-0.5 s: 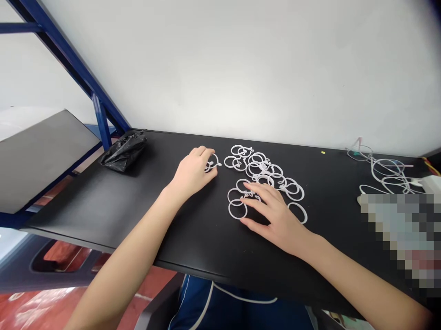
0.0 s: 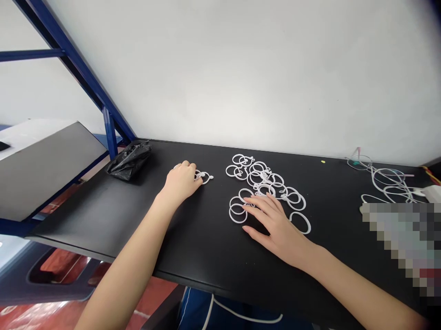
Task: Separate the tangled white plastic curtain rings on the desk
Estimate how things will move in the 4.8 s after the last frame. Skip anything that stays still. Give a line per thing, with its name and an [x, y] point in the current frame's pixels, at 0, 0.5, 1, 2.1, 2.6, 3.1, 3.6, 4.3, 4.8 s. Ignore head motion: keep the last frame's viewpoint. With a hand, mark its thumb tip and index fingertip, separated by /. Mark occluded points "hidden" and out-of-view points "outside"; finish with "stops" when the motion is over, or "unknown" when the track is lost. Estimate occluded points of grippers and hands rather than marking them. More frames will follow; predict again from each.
white plastic curtain ring: [196, 174] [188, 172] [180, 170] stops
white plastic curtain ring: [246, 196] [258, 201] [259, 207] [233, 229] [248, 229] [250, 214] [250, 214] [252, 214] [250, 226]
left hand: [200, 176]/[196, 174] [205, 172]/[200, 164] [270, 232]/[266, 199] [247, 192]/[249, 193] [264, 216]/[265, 211] [271, 229]/[265, 205] [267, 225]/[257, 213] [264, 231]/[251, 229] [269, 234]/[252, 226]
right hand: [247, 225]/[240, 209] [261, 213]/[250, 203] [261, 222]/[252, 221] [243, 244]/[240, 247] [260, 225]/[253, 231] [261, 220]/[253, 212] [269, 219]/[259, 213] [261, 225]/[267, 236] [259, 226]/[272, 245]

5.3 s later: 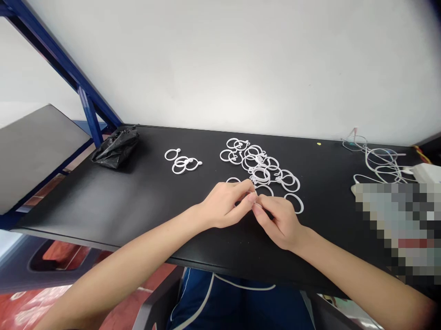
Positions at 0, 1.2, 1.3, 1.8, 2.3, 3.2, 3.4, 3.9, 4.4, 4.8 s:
white plastic curtain ring: [248, 199] [243, 200] [242, 200] [243, 200] [243, 200] [194, 158] [192, 156] [190, 159] [189, 163] [189, 163]
white plastic curtain ring: [232, 193] [232, 193] [232, 193] [232, 193] [232, 193] [232, 193] [232, 193] [232, 193] [235, 190] [243, 189]
left hand: [255, 195]/[250, 202] [254, 199]/[244, 203] [255, 200]/[244, 203] [255, 199]/[245, 202] [255, 198]/[244, 204] [202, 153]/[199, 158] [200, 150]/[197, 155] [216, 165]/[224, 161] [234, 181]/[238, 183] [249, 181]/[247, 187]
right hand: [254, 207]/[265, 222] [249, 209]/[254, 222] [249, 209]/[254, 223] [249, 208]/[254, 221] [250, 209]/[255, 223] [246, 209]/[270, 219] [246, 210]/[270, 220] [245, 210]/[269, 221] [245, 210]/[268, 221] [253, 200]/[259, 199]

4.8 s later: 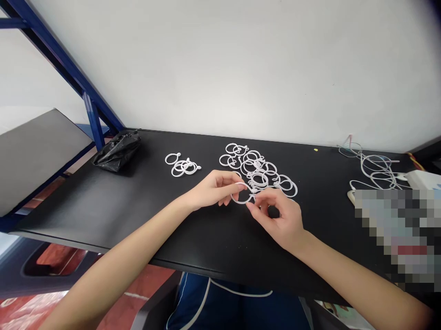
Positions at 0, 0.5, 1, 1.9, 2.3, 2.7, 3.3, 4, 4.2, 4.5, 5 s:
white plastic curtain ring: [240, 193] [236, 197] [240, 193] [238, 198] [237, 200] [237, 200] [238, 198] [207, 172] stops
left hand: [247, 185]/[245, 191] [245, 191]/[245, 196] [249, 195]/[250, 185] [256, 210]/[245, 191] [257, 216]/[245, 194] [257, 216]/[245, 194] [257, 215]/[246, 191] [215, 176]/[208, 168] [215, 175]/[206, 169] [219, 174]/[216, 169] [233, 191]/[230, 193]
right hand: [250, 204]/[256, 203] [251, 203]/[250, 183] [256, 201]/[251, 199] [257, 205]/[252, 201] [260, 207]/[255, 203] [260, 208]/[255, 206] [260, 206]/[255, 205] [233, 218]/[230, 186] [234, 217]/[230, 187] [235, 215]/[231, 189] [238, 212]/[232, 188]

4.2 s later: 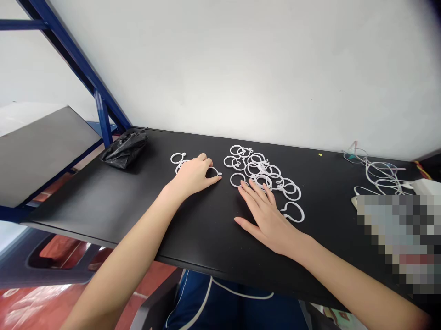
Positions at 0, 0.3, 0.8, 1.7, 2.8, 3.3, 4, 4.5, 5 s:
white plastic curtain ring: [237, 181] [236, 183] [237, 185] [246, 192] [245, 197] [244, 199] [244, 199] [239, 193] [209, 168]
left hand: [220, 176]/[211, 169] [224, 175]/[221, 169] [237, 192]/[234, 194] [249, 202]/[235, 190] [261, 213]/[249, 194] [259, 211]/[247, 198] [258, 211]/[247, 198] [249, 198]/[240, 192] [217, 166]/[209, 165]
right hand: [237, 218]/[234, 188] [239, 216]/[235, 190] [241, 214]/[236, 189] [260, 197]/[255, 194] [261, 206]/[257, 205] [260, 209]/[257, 215] [259, 209]/[257, 219] [252, 209]/[250, 209] [266, 198]/[262, 202]

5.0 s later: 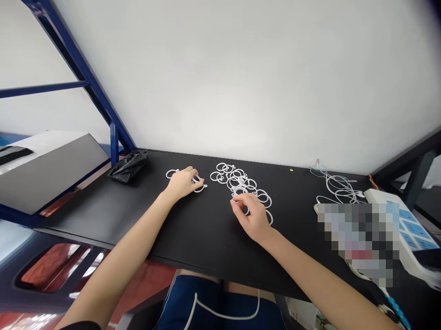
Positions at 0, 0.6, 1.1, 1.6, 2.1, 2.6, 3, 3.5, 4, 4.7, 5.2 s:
white plastic curtain ring: hidden hidden hidden [221, 185] [228, 195] [231, 201] [225, 200] [221, 202] stops
left hand: [203, 179]/[197, 178] [205, 178]/[196, 175] [221, 192]/[223, 185] [218, 189]/[217, 191] [228, 198]/[228, 199] [229, 209]/[237, 196] [231, 208]/[228, 194] [230, 207]/[224, 197] [229, 205]/[223, 198] stops
right hand: [235, 201]/[233, 204] [235, 202]/[232, 207] [235, 200]/[234, 206] [234, 201]/[233, 208] [233, 199]/[232, 188] [232, 203]/[233, 208] [232, 203]/[227, 199] [231, 205]/[225, 202] [230, 204]/[226, 203] [230, 205]/[227, 208] [230, 205]/[227, 208]

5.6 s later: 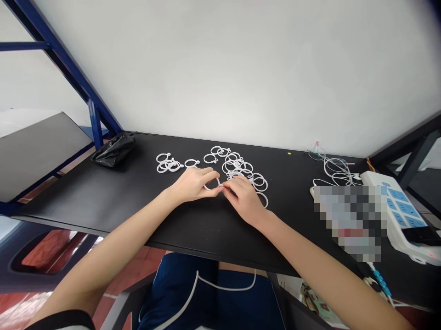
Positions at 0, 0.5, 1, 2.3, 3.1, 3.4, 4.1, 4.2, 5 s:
white plastic curtain ring: [212, 182] [179, 159] [181, 163] stops
white plastic curtain ring: [209, 159] [209, 159] [209, 159] [221, 175] [222, 176] [219, 176] [209, 184] stops
left hand: [223, 188]/[216, 181] [188, 160]/[179, 157] [192, 161]/[181, 157] [222, 185]/[226, 187] [220, 183]/[223, 189] [225, 185]/[225, 179] [222, 199]/[218, 180] [221, 197]/[215, 181] [224, 196]/[215, 187]
right hand: [224, 187]/[222, 190] [225, 187]/[221, 190] [225, 187]/[221, 190] [233, 179]/[230, 175] [233, 180]/[230, 181] [231, 182]/[228, 184] [222, 193]/[221, 195] [222, 192]/[220, 194] [220, 194]/[216, 193]

